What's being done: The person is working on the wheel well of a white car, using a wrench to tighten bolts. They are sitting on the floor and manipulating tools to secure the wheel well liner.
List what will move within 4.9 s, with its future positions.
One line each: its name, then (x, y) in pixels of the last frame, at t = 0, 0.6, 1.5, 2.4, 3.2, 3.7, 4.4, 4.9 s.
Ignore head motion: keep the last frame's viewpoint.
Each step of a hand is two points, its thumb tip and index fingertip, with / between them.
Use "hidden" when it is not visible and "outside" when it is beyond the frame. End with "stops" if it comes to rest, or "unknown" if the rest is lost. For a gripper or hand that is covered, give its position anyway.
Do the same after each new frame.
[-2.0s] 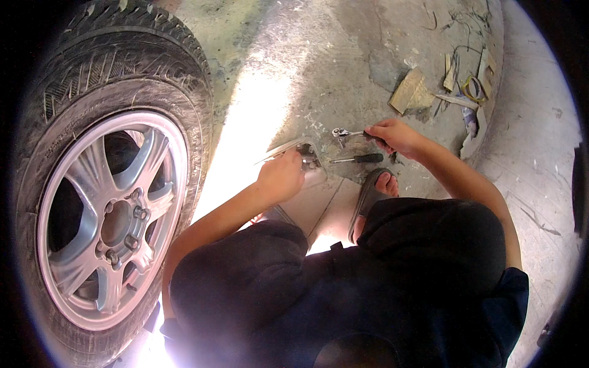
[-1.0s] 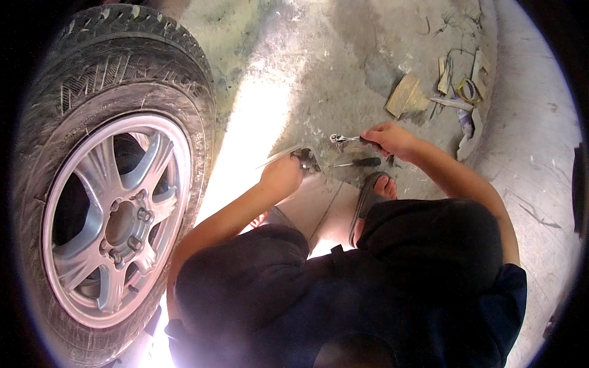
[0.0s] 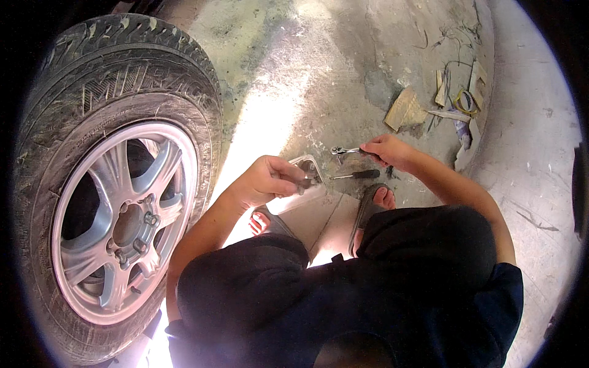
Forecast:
ratchet wrench with black handle: (360, 150) (361, 149) (415, 82) (326, 151) outside outside outside outside
small metal bolt: (305, 183) (288, 144) (271, 121) hidden hidden outside outside hidden
left hand: (292, 190)/(297, 177) (275, 139)/(283, 139) (257, 116)/(276, 117) (266, 101)/(292, 108) outside outside outside outside
right hand: (362, 146)/(365, 157) (363, 145)/(366, 155) (400, 75)/(402, 94) (320, 173)/(337, 141) outside outside outside outside

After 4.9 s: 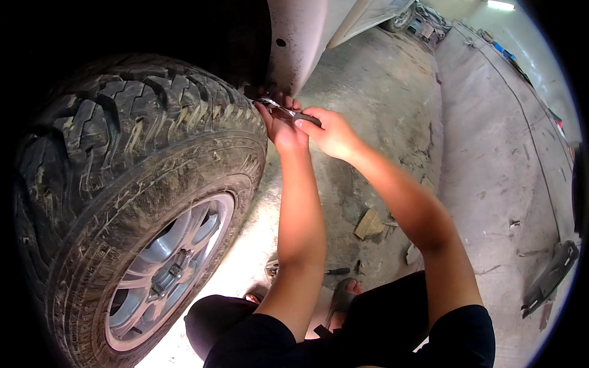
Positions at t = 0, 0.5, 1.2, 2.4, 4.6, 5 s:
ratchet wrench with black handle: (293, 113) (284, 116) (286, 122) (283, 123) (276, 77) (280, 101)
left hand: (252, 105)/(267, 93) (247, 108)/(261, 93) (251, 101)/(267, 103) (250, 104)/(265, 109) (265, 91)/(269, 87) (260, 94)/(261, 88)
right hand: (300, 125)/(301, 119) (292, 125)/(299, 117) (252, 95)/(266, 106) (247, 94)/(262, 103) (290, 86)/(301, 83) (290, 106)/(302, 100)

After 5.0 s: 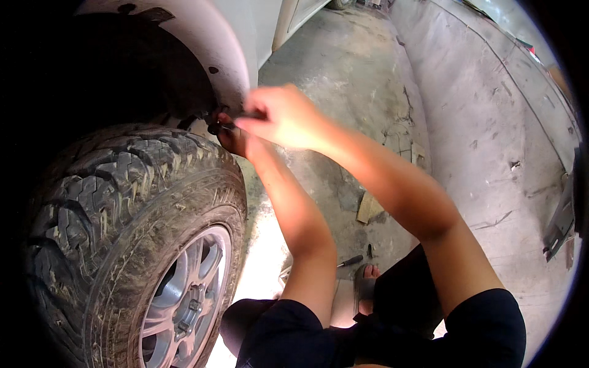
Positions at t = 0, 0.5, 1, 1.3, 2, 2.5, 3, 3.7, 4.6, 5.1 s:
ratchet wrench with black handle: (238, 121) (237, 114) (244, 132) (228, 113) (240, 126) (223, 129) (244, 137) (222, 118) (236, 130) (246, 140)
right hand: (245, 124)/(256, 115) (239, 121)/(250, 112) (260, 136)/(269, 129) (237, 117)/(247, 107) (252, 130)/(261, 123) (250, 134)/(256, 131) (266, 150)/(273, 144) (241, 123)/(248, 117) (251, 132)/(261, 125) (271, 147)/(279, 140)

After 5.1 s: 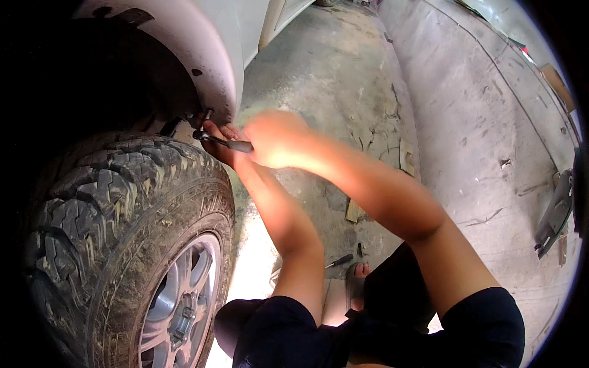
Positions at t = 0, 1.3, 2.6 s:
ratchet wrench with black handle: (227, 144) (217, 152) (207, 160)
left hand: (208, 121)/(207, 119) (217, 159)/(220, 145) (185, 130)/(180, 125)
right hand: (254, 151)/(261, 143) (244, 164)/(244, 158) (233, 172)/(237, 173)

